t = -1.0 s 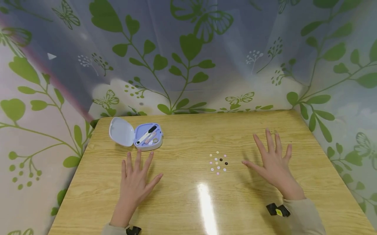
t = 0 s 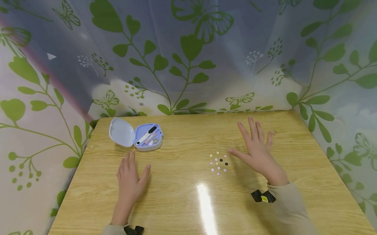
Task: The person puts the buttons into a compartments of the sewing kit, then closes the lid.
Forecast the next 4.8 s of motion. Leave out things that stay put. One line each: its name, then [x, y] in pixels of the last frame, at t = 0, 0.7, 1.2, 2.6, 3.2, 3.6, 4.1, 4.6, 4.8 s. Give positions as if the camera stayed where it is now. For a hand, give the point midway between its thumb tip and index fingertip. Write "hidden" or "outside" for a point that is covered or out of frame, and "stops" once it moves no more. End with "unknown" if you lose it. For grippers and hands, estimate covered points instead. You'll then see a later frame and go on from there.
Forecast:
lavender sewing kit case: [148, 136] [148, 136] [148, 136] [148, 136] [148, 136] [149, 137] [153, 139] [157, 141] [160, 142]
left hand: [144, 157] [136, 152] [139, 146] [144, 143] [145, 141] [146, 142] [148, 144] [152, 146] [154, 147]

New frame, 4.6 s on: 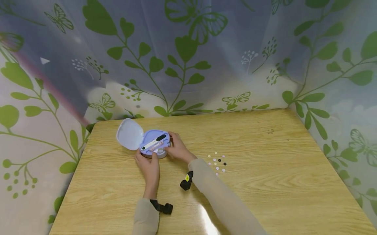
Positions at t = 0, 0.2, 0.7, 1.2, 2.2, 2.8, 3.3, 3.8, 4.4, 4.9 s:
lavender sewing kit case: [155, 143] [157, 144] [163, 148] [169, 151] [178, 157] [178, 161] [179, 163] [180, 164] [181, 164] [184, 164]
left hand: [150, 148] [151, 149] [155, 151] [159, 152] [176, 157] [177, 159] [177, 160] [177, 161] [178, 161] [181, 161]
right hand: [167, 139] [169, 140] [175, 146] [179, 152] [186, 163] [188, 170] [190, 172] [200, 158] [215, 148] [211, 150]

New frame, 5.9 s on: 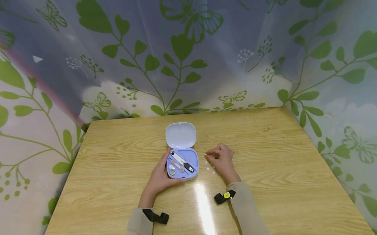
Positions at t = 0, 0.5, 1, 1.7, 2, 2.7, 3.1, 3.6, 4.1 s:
small pale yellow button: [206, 155] [205, 155] [205, 155] [205, 155] [204, 154] [195, 148] [187, 150] [182, 152] [182, 153]
right hand: [205, 153] [205, 154] [204, 154] [204, 153] [204, 152] [195, 147] [188, 148] [183, 151] [183, 151]

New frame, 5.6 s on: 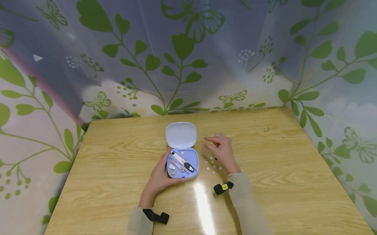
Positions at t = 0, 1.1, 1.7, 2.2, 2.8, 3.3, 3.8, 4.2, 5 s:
small pale yellow button: hidden [212, 152] [212, 151] [211, 151] [211, 149] [206, 146] [197, 145] [190, 149] [185, 152]
right hand: [203, 140] [211, 149] [210, 150] [210, 150] [210, 148] [206, 145] [197, 144] [190, 148] [186, 151]

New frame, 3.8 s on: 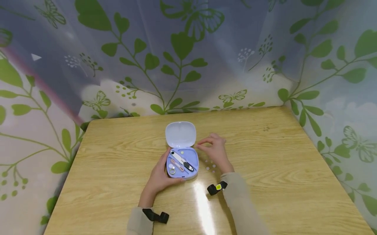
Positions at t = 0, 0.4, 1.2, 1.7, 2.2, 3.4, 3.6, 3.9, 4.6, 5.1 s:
small pale yellow button: [197, 145] [189, 149] [185, 152] stops
right hand: [197, 144] [189, 147] [185, 151] [185, 150] [185, 150] [202, 141] [206, 141] [210, 146] [210, 159] [211, 160]

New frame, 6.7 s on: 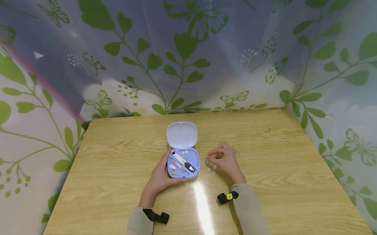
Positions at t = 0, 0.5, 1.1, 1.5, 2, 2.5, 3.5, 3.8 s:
small pale yellow button: [207, 157] [198, 154] [189, 156] [188, 156] stops
right hand: [207, 155] [198, 153] [190, 155] [189, 154] [188, 154] [187, 153] [197, 148] [203, 148]

